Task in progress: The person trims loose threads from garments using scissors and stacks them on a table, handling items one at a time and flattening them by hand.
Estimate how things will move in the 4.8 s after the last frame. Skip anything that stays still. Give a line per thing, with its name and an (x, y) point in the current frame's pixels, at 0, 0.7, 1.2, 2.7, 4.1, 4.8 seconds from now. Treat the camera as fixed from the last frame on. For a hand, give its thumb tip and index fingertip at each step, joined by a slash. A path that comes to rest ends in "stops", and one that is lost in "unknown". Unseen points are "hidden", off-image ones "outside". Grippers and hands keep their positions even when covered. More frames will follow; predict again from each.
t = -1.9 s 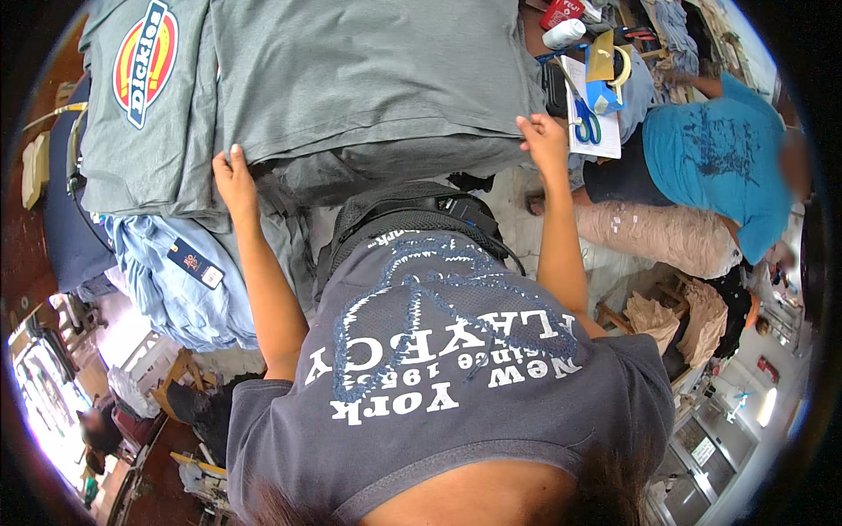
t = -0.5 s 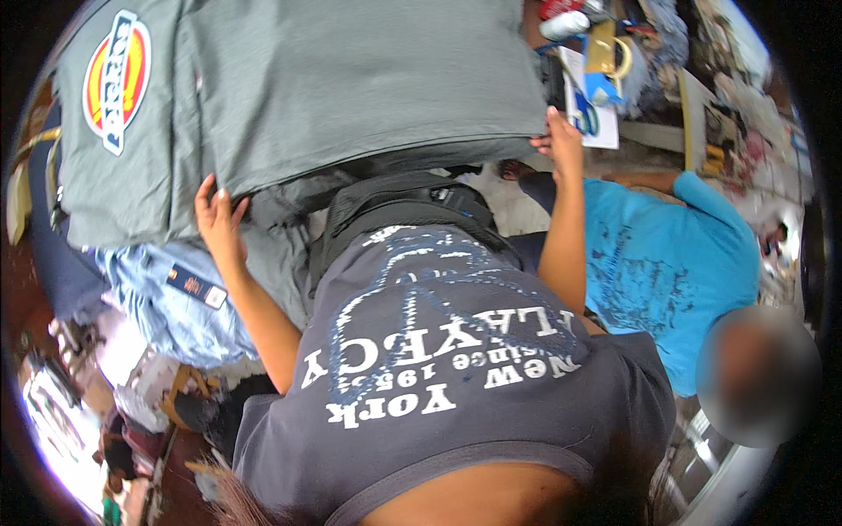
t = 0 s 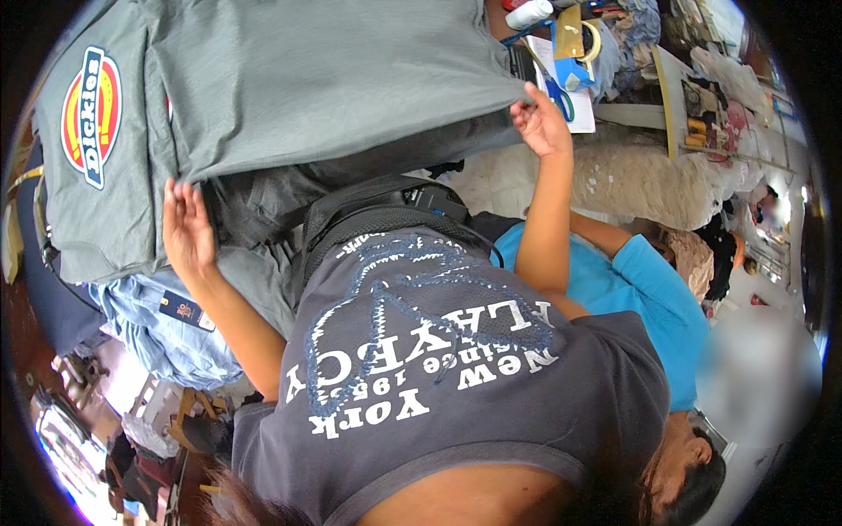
grey T-shirt: (335, 79) (325, 59) (322, 49) outside (277, 49) (282, 50)
blue-handled scissors: (555, 92) (555, 92) (555, 92) (555, 92) (552, 92) (446, 132)
left hand: (167, 202)/(172, 181) (306, 146)/(311, 127) (302, 149)/(310, 127) (262, 156)/(244, 144) (336, 134)/(340, 142) (370, 134)/(353, 120)
right hand: (531, 91)/(527, 94) (399, 112)/(388, 96) (397, 111)/(386, 95) (411, 83)/(424, 66) (555, 108)/(562, 88) (447, 156)/(450, 122)

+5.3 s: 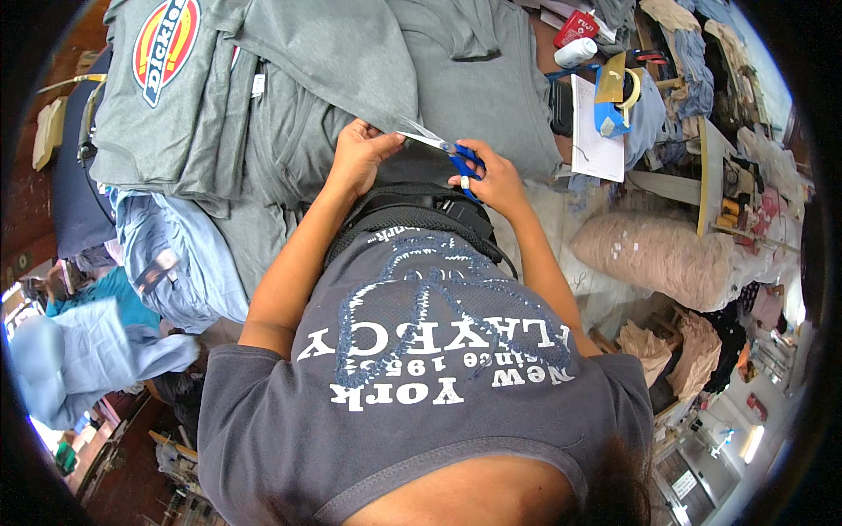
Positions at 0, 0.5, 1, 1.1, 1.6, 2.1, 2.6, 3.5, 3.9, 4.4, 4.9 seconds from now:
grey T-shirt: (349, 46) (350, 46) (351, 49) (352, 48) (342, 44) (334, 29) (320, 7) (335, 33) stops
blue-handled scissors: (451, 150) (453, 152) (443, 145) (444, 146) (434, 137) (435, 143) (433, 137) (434, 127) (422, 122) stops
left hand: (401, 137)/(395, 119) (401, 133)/(395, 120) (399, 132)/(393, 123) (397, 130)/(392, 122) (391, 123)/(385, 105) (391, 120)/(386, 104) (388, 105)/(380, 87) (382, 106)/(362, 78) (383, 111)/(361, 79) (381, 111)/(360, 80) (375, 108)/(355, 78)
right hand: (453, 184)/(465, 146) (455, 181)/(465, 147) (442, 173)/(453, 137) (443, 174)/(456, 140) (433, 168)/(447, 132) (440, 169)/(454, 138) (451, 156)/(453, 130) (439, 155)/(454, 125) (427, 156)/(441, 123) stops

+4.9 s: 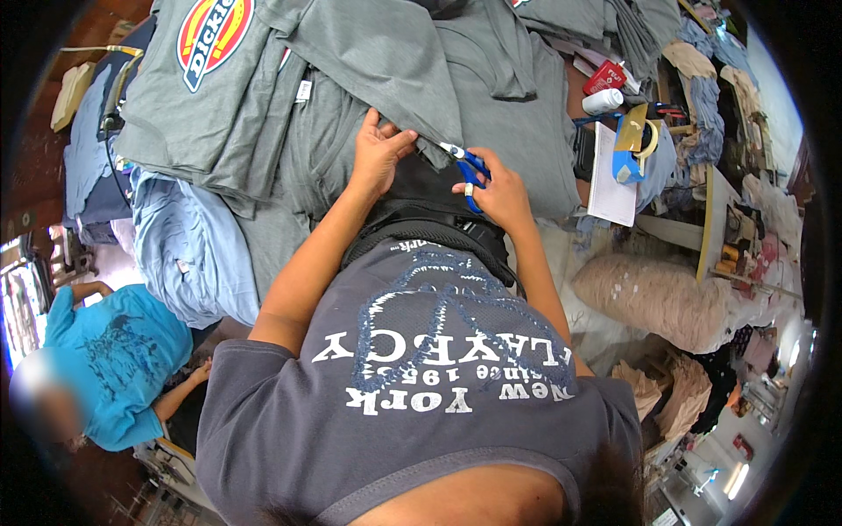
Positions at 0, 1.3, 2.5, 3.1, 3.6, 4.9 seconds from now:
grey T-shirt: (384, 55) (383, 59) (385, 56) (382, 55) (377, 56) (407, 39)
blue-handled scissors: (462, 156) (455, 150) (443, 143) (439, 136) (473, 122) (600, 171)
left hand: (416, 134)/(399, 100) (405, 124)/(390, 97) (392, 108)/(381, 88) (389, 110)/(378, 85) (389, 112)/(379, 94) (366, 104)/(358, 89)
right hand: (456, 189)/(476, 157) (450, 182)/(467, 152) (440, 171)/(457, 143) (437, 161)/(450, 132) (457, 144)/(484, 121) (619, 161)/(622, 165)

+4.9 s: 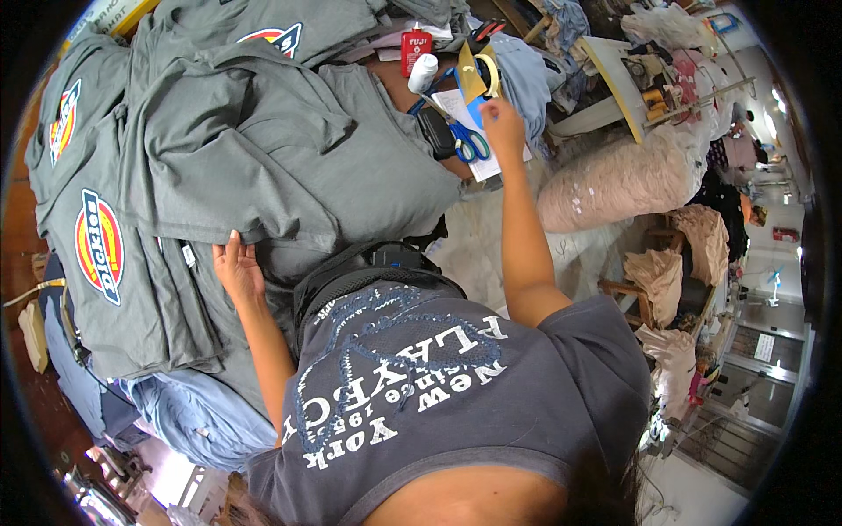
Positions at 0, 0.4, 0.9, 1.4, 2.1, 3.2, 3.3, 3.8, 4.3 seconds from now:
grey T-shirt: (230, 158) (225, 161) (227, 158) (222, 166) (213, 181) (246, 183) (273, 185) (271, 188) (242, 204)
small piece of masking tape: hidden hidden (499, 102) (505, 110) (278, 213) hidden hidden hidden hidden
left hand: (235, 234)/(225, 224) (236, 239)/(226, 234) (236, 236)/(225, 227) (229, 233)/(227, 224) (232, 224)/(231, 214) (351, 286)/(357, 249) (344, 310)/(358, 278) (226, 227)/(214, 208) (156, 265)/(155, 255)
right hand: (481, 110)/(487, 110) (506, 91)/(499, 99) (500, 112)/(500, 115) (507, 111)/(508, 113) (272, 209)/(263, 185) (288, 113)/(280, 99) (310, 98)/(300, 83) (326, 133)/(316, 131) (326, 171)/(305, 172)

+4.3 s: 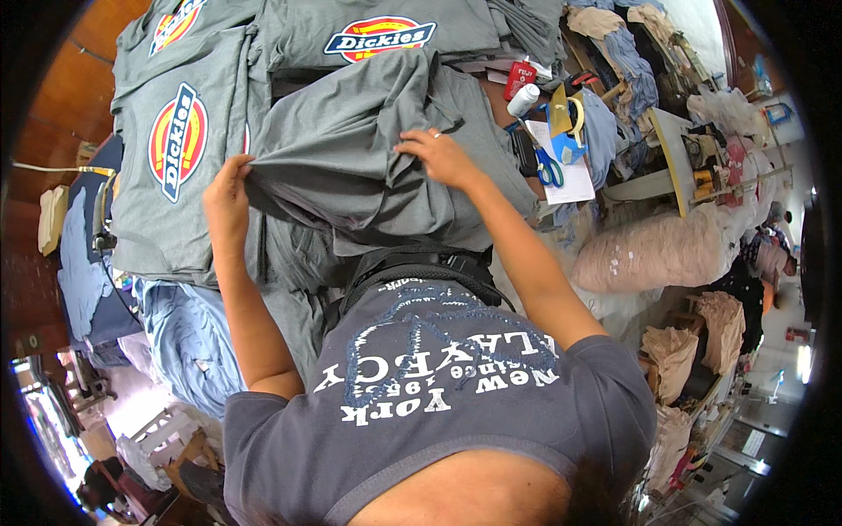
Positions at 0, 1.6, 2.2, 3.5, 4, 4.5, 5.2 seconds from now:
grey T-shirt: (349, 151) (396, 106) (485, 149) (607, 245) (541, 27) hidden hidden
grey T-shirt: (464, 174) (464, 174) (464, 174) (464, 174) (464, 174) (411, 166) (414, 180)
left hand: (244, 170)/(248, 161) (99, 60)/(115, 42) (176, 80)/(182, 69) (519, 233)/(544, 217) (315, 225)/(311, 214) (314, 254)/(303, 251) (296, 252)/(293, 249)
right hand: (426, 155)/(409, 149) (664, 25)/(661, 20) (706, 198)/(709, 183) (682, 228)/(686, 199) outside (520, 192)/(528, 187) (541, 195)/(545, 192)

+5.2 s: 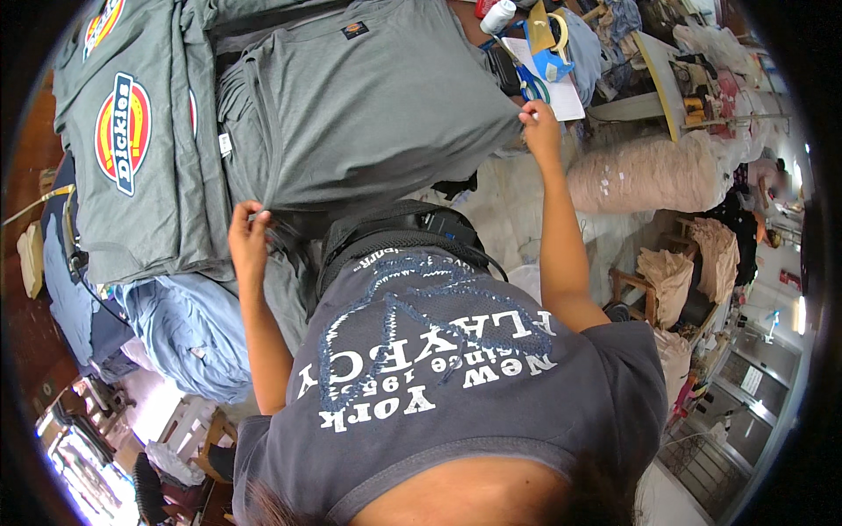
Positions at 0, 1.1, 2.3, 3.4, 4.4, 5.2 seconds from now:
blue-handled scissors: (528, 80) (528, 80) (528, 80) (491, 69) (401, 100) (305, 151)
grey T-shirt: (382, 112) (311, 86) (317, 98) (324, 94) (305, 91) (303, 67)
right hand: (524, 114)/(528, 110) outside (519, 99)/(512, 83) (493, 75)/(486, 50) (421, 115)/(406, 90) (337, 163)/(313, 133)

